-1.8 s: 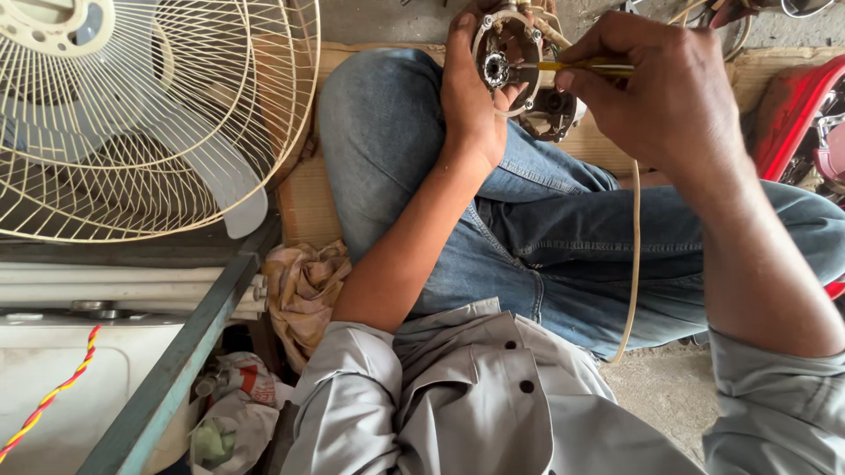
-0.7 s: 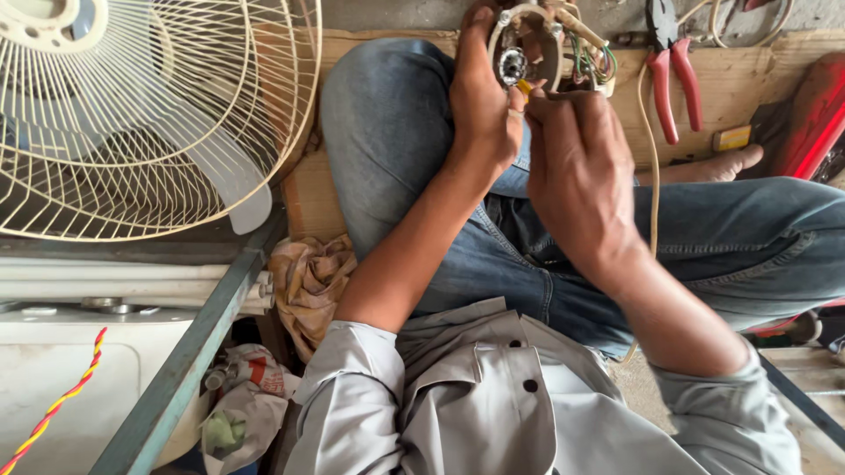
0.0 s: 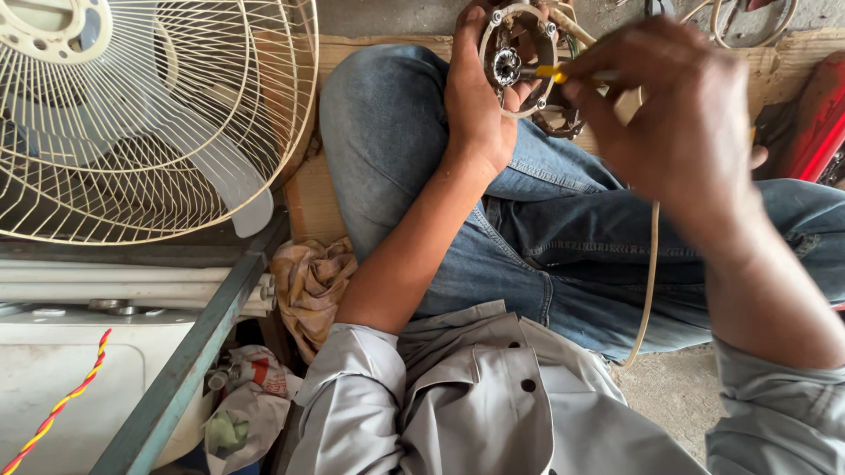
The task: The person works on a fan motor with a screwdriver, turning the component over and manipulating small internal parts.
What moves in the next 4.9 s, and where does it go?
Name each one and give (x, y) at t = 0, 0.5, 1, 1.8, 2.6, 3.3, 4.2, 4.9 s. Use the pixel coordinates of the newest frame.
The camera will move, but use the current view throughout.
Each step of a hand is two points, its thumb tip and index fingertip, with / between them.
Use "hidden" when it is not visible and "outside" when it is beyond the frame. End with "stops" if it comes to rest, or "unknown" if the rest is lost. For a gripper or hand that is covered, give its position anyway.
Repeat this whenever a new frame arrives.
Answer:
yellow-handled screwdriver: (558, 74) (567, 35) (554, 43) (563, 37) (533, 52) (531, 74) (549, 59) (528, 51)
left hand: (471, 22)/(495, 1) (470, 23)/outside (465, 26)/(491, 5) (467, 28)/(496, 7) (465, 26)/(497, 18) (460, 30)/(486, 12) (471, 28)/(500, 15) (466, 32)/(491, 16)
right hand: (583, 88)/(582, 77) (601, 26)/(602, 14) (576, 40)/(571, 29) (575, 38)/(569, 19) (566, 51)/(555, 45) (566, 86)/(543, 81) (575, 64)/(565, 47) (573, 27)/(546, 40)

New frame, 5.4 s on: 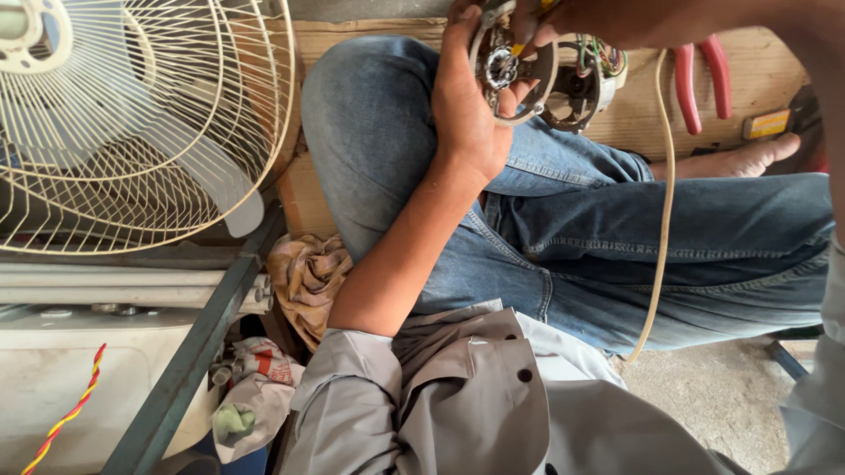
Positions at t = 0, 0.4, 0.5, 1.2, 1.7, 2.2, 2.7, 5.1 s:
round metal motor end housing with cream plastic gearbox: (514, 61) (514, 66) (514, 67) (513, 66) (514, 65) (516, 63) (518, 68) (518, 80)
yellow-handled screwdriver: (531, 32) (553, 41) (552, 46) (541, 86) (544, 91) (547, 101) (534, 103) hidden
small toothed metal bushing retainer ring: (500, 66) (502, 73) (502, 72) (502, 69) (502, 69) (505, 67) (507, 73) (515, 78)
left hand: (464, 19)/(494, 6) (465, 28)/(491, 3) (465, 29)/(495, 5) (470, 19)/(499, 8) (470, 19)/(503, 7) (471, 22)/(500, 4) (472, 25)/(517, 22) (486, 31)/(512, 51)
right hand: (570, 24)/(576, 18) (570, 27)/(543, 7) unknown

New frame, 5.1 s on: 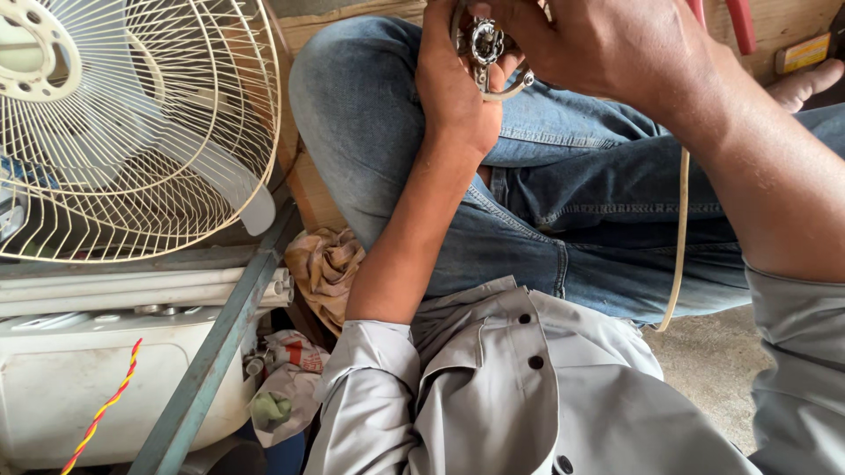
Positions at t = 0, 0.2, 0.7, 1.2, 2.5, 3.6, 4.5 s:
round metal motor end housing with cream plastic gearbox: (490, 42) (490, 40) (495, 37) (497, 36) (499, 37) (506, 37) (509, 30)
yellow-handled screwdriver: hidden hidden (562, 15) (573, 34) (558, 83) (511, 95) (524, 102)
small toothed metal bushing retainer ring: (486, 41) (486, 40) (489, 36) (492, 35) (493, 34) (498, 33) (500, 26)
left hand: outside/(477, 12) outside/(480, 6) outside/(492, 2) outside/(494, 7) (440, 3)/outside outside (464, 8)/outside

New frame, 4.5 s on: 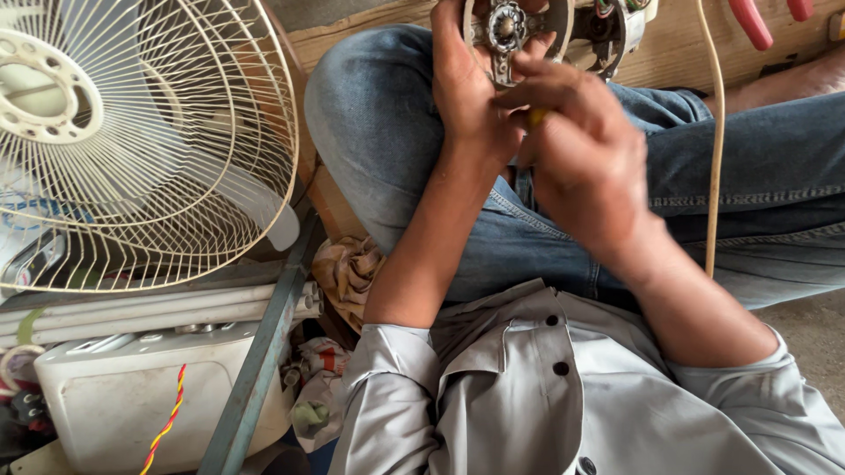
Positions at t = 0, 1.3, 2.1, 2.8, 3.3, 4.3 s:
round metal motor end housing with cream plastic gearbox: (516, 29) (528, 36) (527, 44) (551, 38) (520, 28) (504, 37)
yellow-handled screwdriver: (536, 115) (535, 110) (576, 98) (577, 129) (541, 124) (568, 104)
small toothed metal bushing retainer ring: (506, 26) (516, 39) (516, 45) (539, 46) (510, 37) (497, 47)
left hand: (464, 13)/outside outside (463, 6)/outside outside outside (444, 4)/outside
right hand: (541, 129)/(547, 146) (530, 145)/(528, 135) (581, 95)/(591, 111) (552, 155)/(553, 149) (533, 158)/(536, 146) (566, 105)/(589, 117)

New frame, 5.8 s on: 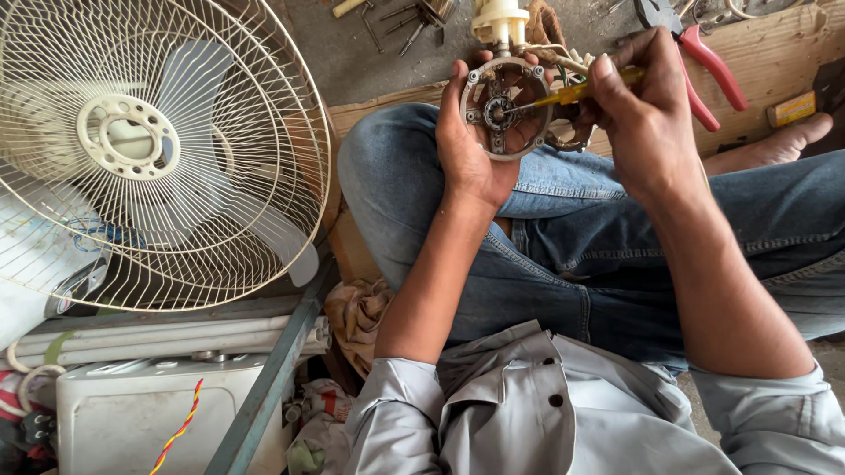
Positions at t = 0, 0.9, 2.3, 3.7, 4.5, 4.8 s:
yellow-handled screwdriver: (574, 92) (554, 136) (567, 88) hidden (550, 132) (559, 117)
left hand: (454, 68)/(492, 56) (460, 60)/(491, 57) (476, 71)/(507, 62) (475, 79)/(504, 76) (478, 80)/(517, 78) (478, 72)/(511, 77)
right hand: (601, 60)/(614, 66) (550, 148)/(574, 123) (567, 81)/(590, 46) (530, 171)/(528, 137) (533, 131)/(531, 113) (544, 120)/(538, 104)

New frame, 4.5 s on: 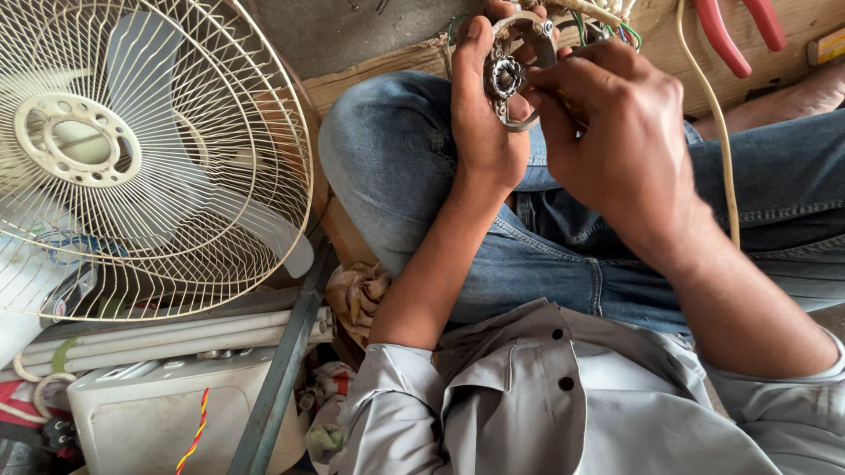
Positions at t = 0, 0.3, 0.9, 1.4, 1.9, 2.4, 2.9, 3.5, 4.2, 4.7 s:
round metal motor end housing with cream plastic gearbox: (519, 71) (519, 70) (515, 68) (511, 64) (510, 63) (516, 61) (511, 67) (458, 75) (524, 84) (521, 78)
yellow-handled screwdriver: (561, 96) (573, 77) (572, 68) (586, 97) (554, 100) (558, 99) hidden hidden (711, 53) (675, 30)
left hand: (471, 36)/(518, 30) (470, 26)/(510, 30) (471, 21)/(511, 27) (454, 22)/(505, 19) (452, 19)/(503, 17) (448, 13)/(528, 13) (449, 21)/outside (359, 64)/outside (460, 62)/(520, 22) (456, 54)/(515, 25)
right hand: (540, 96)/(537, 75) (554, 82)/(545, 63) (545, 79)/(535, 53) (559, 104)/(560, 74) (539, 113)/(537, 76) (567, 113)/(559, 86) outside outside (677, 53)/(691, 20) unknown

